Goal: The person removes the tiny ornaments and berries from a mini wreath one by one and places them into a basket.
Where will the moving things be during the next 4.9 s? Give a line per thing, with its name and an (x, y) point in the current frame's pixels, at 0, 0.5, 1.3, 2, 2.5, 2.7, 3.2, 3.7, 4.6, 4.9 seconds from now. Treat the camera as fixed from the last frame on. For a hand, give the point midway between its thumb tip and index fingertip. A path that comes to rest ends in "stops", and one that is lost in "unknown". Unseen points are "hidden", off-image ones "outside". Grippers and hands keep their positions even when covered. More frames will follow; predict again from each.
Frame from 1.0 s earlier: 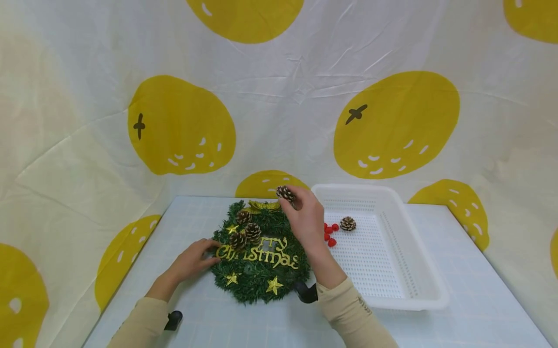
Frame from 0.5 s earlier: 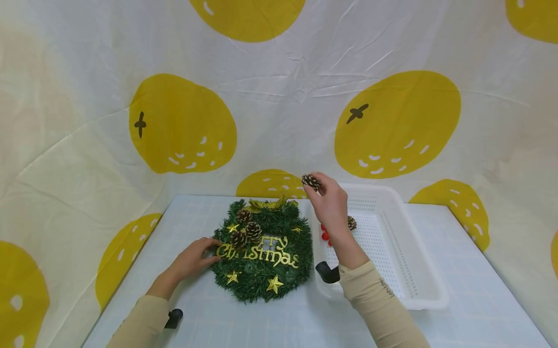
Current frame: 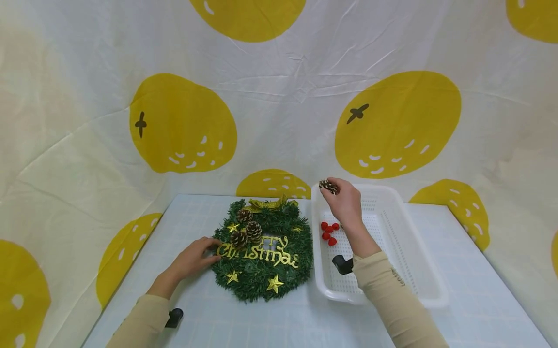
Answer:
white-tipped pine cone: (329, 186) (335, 195) (330, 206) (327, 211) (327, 213) stops
right hand: (324, 184) (331, 193) (326, 207) (324, 212) (324, 213) (323, 210) (315, 201) (292, 203) (261, 215) (257, 220)

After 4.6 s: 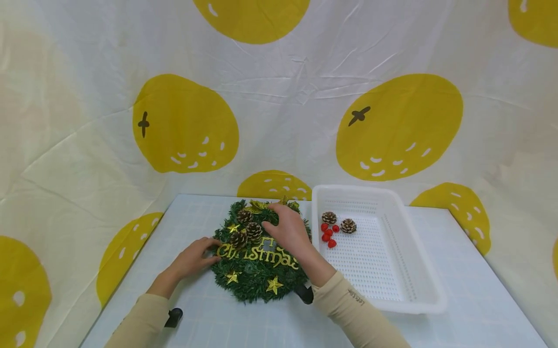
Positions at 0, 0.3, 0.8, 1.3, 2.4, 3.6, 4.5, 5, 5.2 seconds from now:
white-tipped pine cone: (254, 231) (254, 231) (254, 231) (253, 230) (251, 230) (255, 227) (261, 210) (272, 199) (278, 194)
right hand: (262, 216) (257, 220) (251, 228) (250, 231) (247, 231) (252, 227) (255, 207) (266, 195) (273, 190)

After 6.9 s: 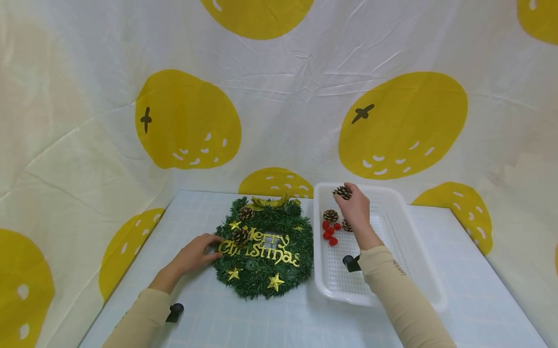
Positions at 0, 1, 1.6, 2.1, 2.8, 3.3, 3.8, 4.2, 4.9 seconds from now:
white-tipped pine cone: (343, 192) (361, 204) (364, 210) (362, 217) stops
right hand: (341, 189) (362, 203) (367, 210) (368, 210) (342, 188) (301, 188) (266, 197) (255, 212) (241, 233)

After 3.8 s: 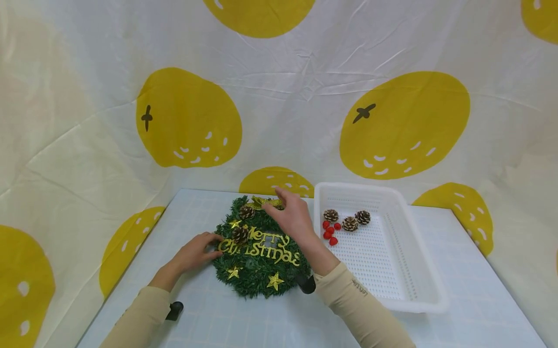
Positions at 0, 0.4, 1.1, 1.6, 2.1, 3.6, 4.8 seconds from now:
white-tipped pine cone: (240, 234) (240, 234) (240, 234) (242, 235) (242, 234) (298, 185) (339, 193)
right hand: (267, 197) (255, 211) (241, 232) (235, 235) (237, 234) (292, 183) (336, 191)

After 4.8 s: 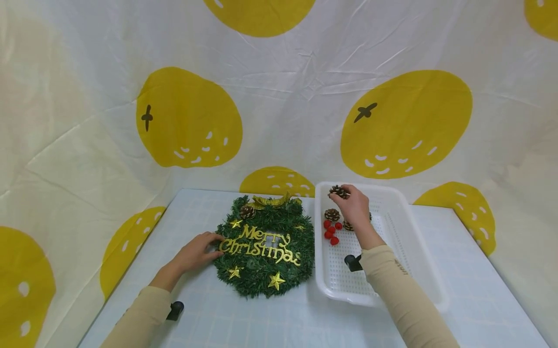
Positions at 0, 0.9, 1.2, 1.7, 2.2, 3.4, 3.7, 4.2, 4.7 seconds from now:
white-tipped pine cone: (340, 192) (343, 203) (342, 206) hidden hidden (344, 211) stops
right hand: (337, 191) (342, 204) (343, 205) (340, 194) (319, 183) (269, 191) (261, 195) (255, 203) (245, 208)

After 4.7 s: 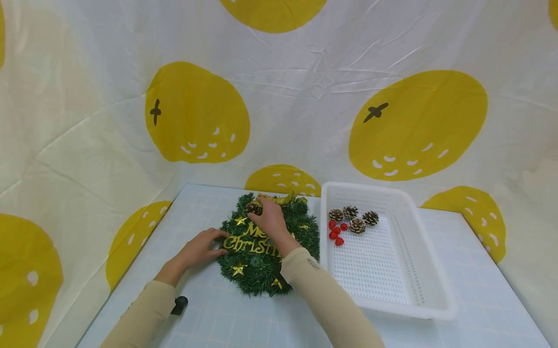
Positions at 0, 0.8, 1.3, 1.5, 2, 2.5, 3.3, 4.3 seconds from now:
white-tipped pine cone: (254, 208) (252, 209) (253, 210) (254, 209) (259, 204) (269, 190) (296, 192) (339, 194)
right hand: (250, 206) (249, 210) (249, 209) (250, 209) (254, 203) (263, 189) (291, 190) (340, 191)

